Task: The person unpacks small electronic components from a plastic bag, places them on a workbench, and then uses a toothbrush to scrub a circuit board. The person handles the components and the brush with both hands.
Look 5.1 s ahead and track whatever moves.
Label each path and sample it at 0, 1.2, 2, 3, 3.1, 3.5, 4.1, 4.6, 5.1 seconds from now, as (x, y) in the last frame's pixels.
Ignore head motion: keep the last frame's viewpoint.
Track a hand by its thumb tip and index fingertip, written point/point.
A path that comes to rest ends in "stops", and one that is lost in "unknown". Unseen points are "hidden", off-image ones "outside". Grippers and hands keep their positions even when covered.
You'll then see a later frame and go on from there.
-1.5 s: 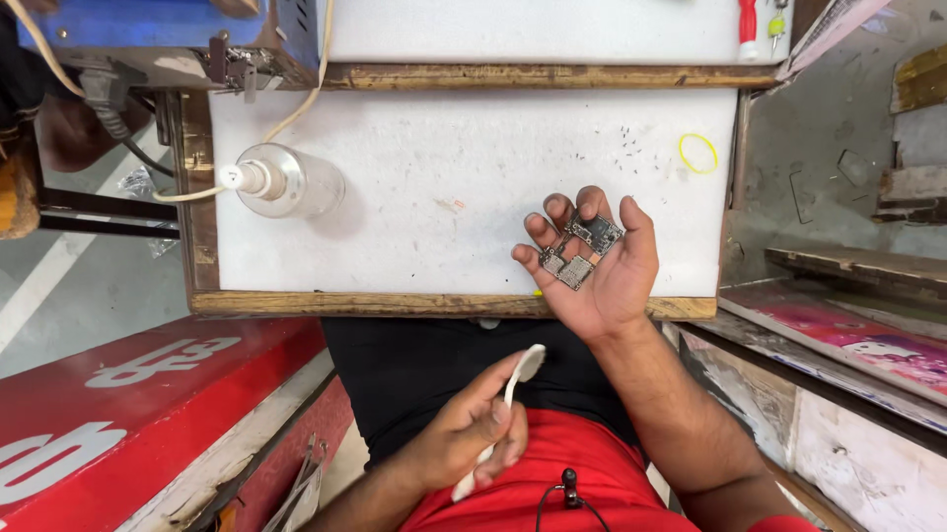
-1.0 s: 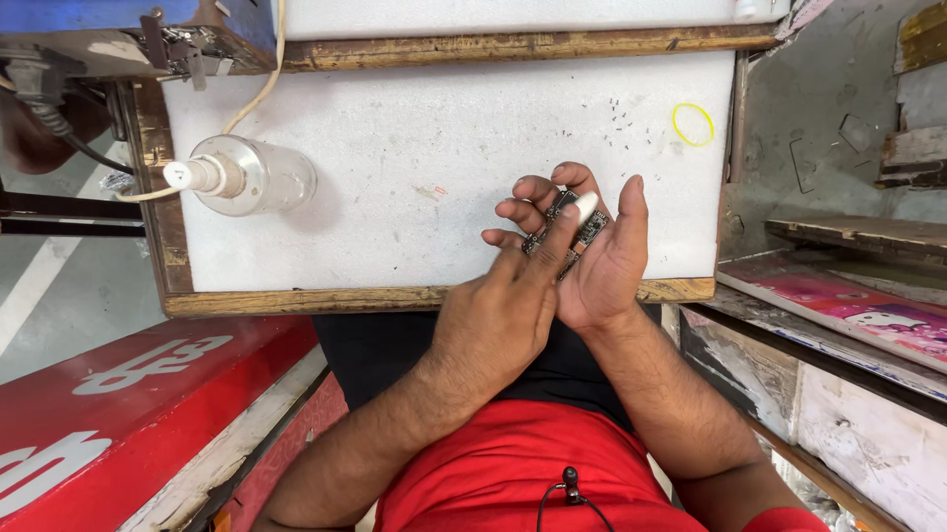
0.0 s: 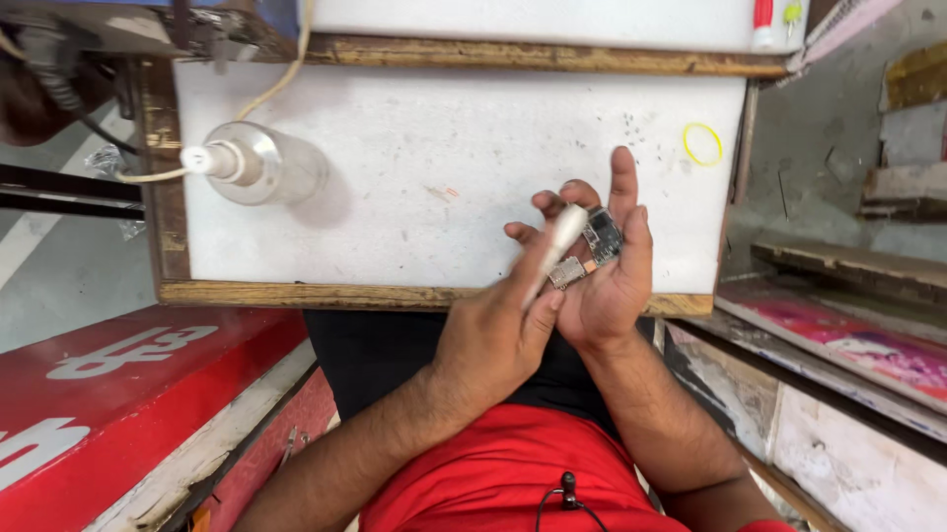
small black circuit board: (586, 248) (586, 244) (595, 259) (562, 247) (562, 241) (574, 224) (601, 253) (595, 261) (599, 251)
white toothbrush: (536, 276) (532, 331) (543, 340) (503, 250) (520, 249) (486, 271) (511, 330) (513, 326) (505, 309)
left hand: (558, 304)/(551, 233) (545, 341)/(552, 271) (549, 346)/(563, 283) (533, 281)/(524, 257) (528, 278)/(519, 250) (495, 297)/(501, 239) (515, 330)/(548, 280) (510, 334)/(545, 280) (506, 326)/(537, 274)
right hand: (645, 212)/(611, 155) (667, 215)/(636, 238) (693, 201)/(643, 234) (599, 236)/(581, 170) (609, 220)/(570, 184) (628, 186)/(607, 187) (650, 203)/(633, 172) (641, 209)/(615, 182) (653, 212)/(633, 188)

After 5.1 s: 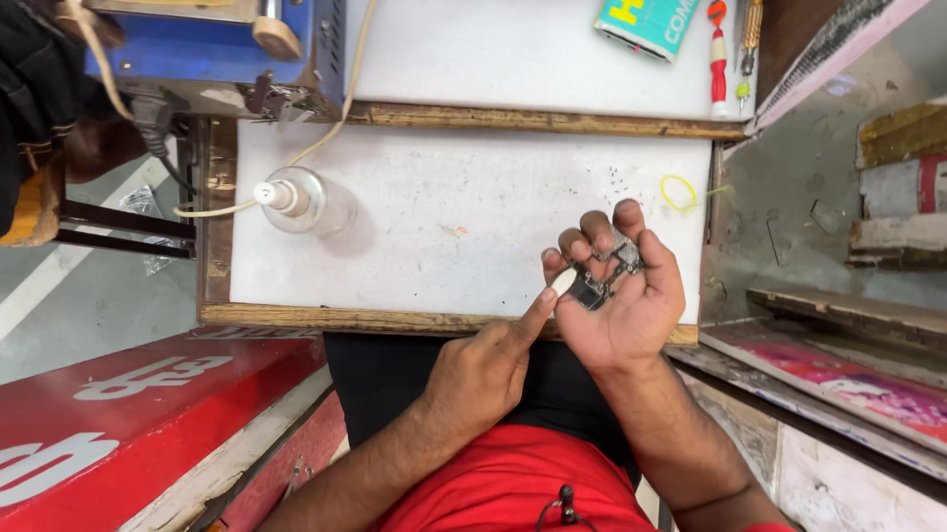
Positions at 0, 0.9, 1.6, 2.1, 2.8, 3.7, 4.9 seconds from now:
small black circuit board: (604, 270) (592, 263) (533, 290) (543, 277) (557, 260) (547, 263) (549, 267)
white toothbrush: (521, 325) (476, 322) (510, 280) (572, 236) (498, 286) (510, 280) (501, 272)
left hand: (521, 342)/(549, 292) (485, 334)/(478, 296) (530, 279)/(514, 237) (567, 261)/(563, 207) (494, 309)/(529, 265) (506, 297)/(540, 253) (516, 302)/(549, 248)
right hand: (649, 235)/(631, 215) (640, 224)/(626, 208) (570, 239)/(575, 191) (594, 202)/(520, 185) (593, 210)/(557, 208) (605, 212)/(554, 207) (611, 215)/(551, 207)

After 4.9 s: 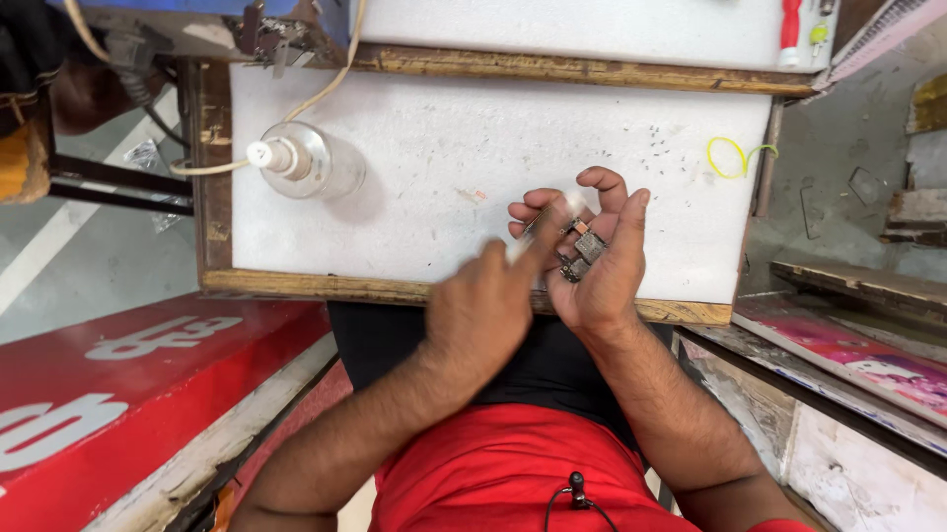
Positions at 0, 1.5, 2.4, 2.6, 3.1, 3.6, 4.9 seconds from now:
small black circuit board: (574, 245) (584, 238) (615, 259) (622, 258) (625, 280) (550, 291) (556, 280)
white toothbrush: (522, 248) (504, 269) (538, 297) (546, 294) (513, 311) (494, 251) (453, 258)
left hand: (536, 281)/(577, 225) (506, 292)/(506, 227) (531, 311)/(576, 250) (530, 314)/(577, 255) (531, 330)/(523, 280) (533, 282)/(534, 283) (498, 290)/(509, 268)
right hand: (648, 192)/(581, 180) (662, 190)/(581, 184) (678, 195)/(622, 205) (690, 197)/(623, 210) (711, 231)/(647, 225) (597, 281)/(571, 231) (595, 300)/(600, 242)

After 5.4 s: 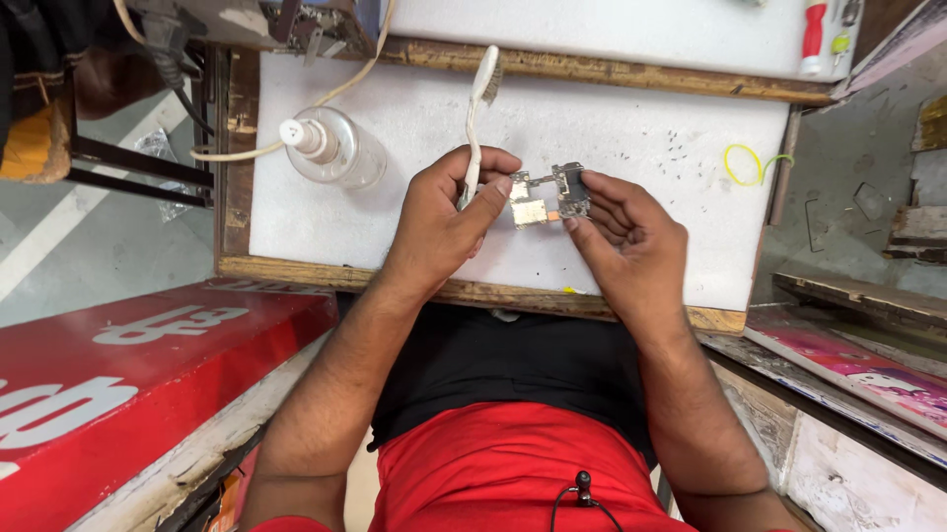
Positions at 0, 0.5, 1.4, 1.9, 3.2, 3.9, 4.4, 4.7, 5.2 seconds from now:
white toothbrush: (475, 145) (485, 169) (490, 171) (484, 223) (480, 229) (490, 220) (473, 253) (512, 221) (494, 210)
left hand: (506, 188)/(515, 172) (516, 202)/(522, 189) (494, 207)/(481, 151) (475, 253)/(506, 190) (472, 254)/(509, 183) (473, 265)/(504, 191) (472, 276)/(486, 208) (526, 267)/(505, 190) (489, 244)/(492, 172)
right hand: (570, 223)/(587, 176) (569, 219)/(574, 190) (560, 211)/(570, 169) (550, 238)/(581, 186) (548, 231)/(575, 188) (546, 234)/(573, 190) (542, 239)/(575, 193) (563, 234)/(574, 209) (563, 245)/(601, 178)

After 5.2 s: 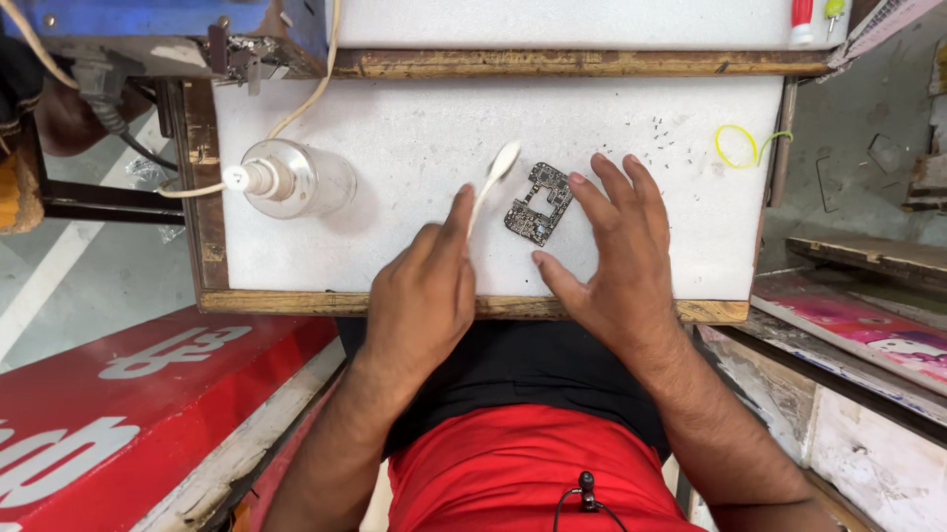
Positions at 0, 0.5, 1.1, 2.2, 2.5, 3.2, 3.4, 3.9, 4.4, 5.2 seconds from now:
white toothbrush: (472, 217) (473, 252) (486, 269) (433, 193) stops
clear spray bottle with white nozzle: (291, 180) (291, 180) (291, 180) (398, 290) (460, 287) (515, 278) (519, 294) (497, 289) (269, 224) (209, 204)
left hand: (470, 253)/(465, 181) (470, 296)/(500, 228) (479, 317)/(497, 240) (449, 315)/(378, 237) (501, 293)/(482, 222) (559, 286)/(542, 226) (558, 297)/(541, 238) (537, 288)/(514, 225) (342, 206)/(191, 191) (248, 210)/(102, 196)
right hand: (548, 249)/(580, 180) (535, 245)/(558, 187) (533, 242)/(557, 185) (559, 225)/(590, 169) (626, 210)/(641, 175) (722, 214)/(686, 189) (722, 214)/(682, 190) (719, 216)/(674, 194) (696, 214)/(669, 191) (547, 243)/(558, 189)

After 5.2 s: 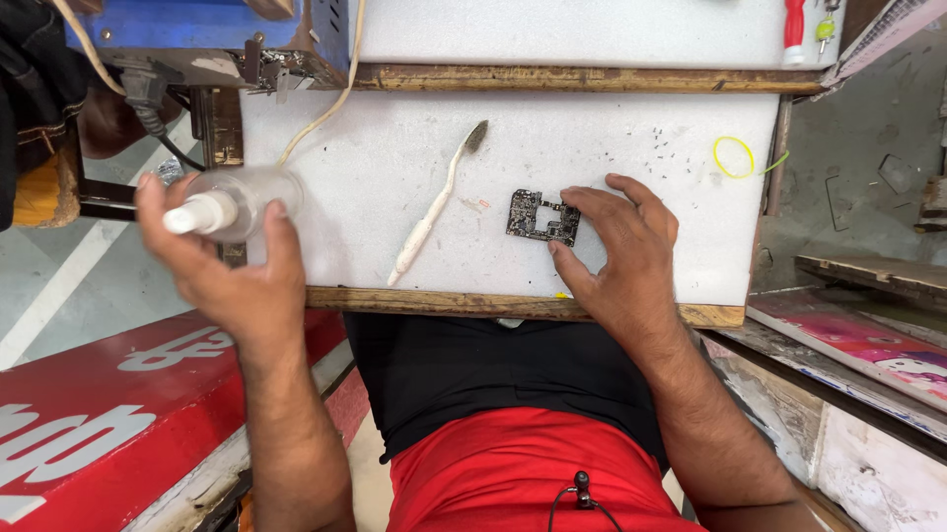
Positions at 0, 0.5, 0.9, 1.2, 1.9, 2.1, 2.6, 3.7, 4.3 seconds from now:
white toothbrush: (440, 201) (440, 201) (442, 200) (488, 237) (509, 253) (517, 236) (508, 263) (503, 241) (494, 264)
left hand: (272, 212)/(143, 196) (258, 225)/(116, 231) (443, 244)/(418, 202) (471, 281)/(467, 236) (494, 300)/(497, 250) (499, 295)/(501, 245) (505, 296)/(504, 246) (502, 282)/(495, 237) (496, 297)/(488, 249)
right hand: (555, 249)/(565, 197) (561, 244)/(581, 196) (571, 236)/(582, 192) (555, 240)/(571, 196) stops

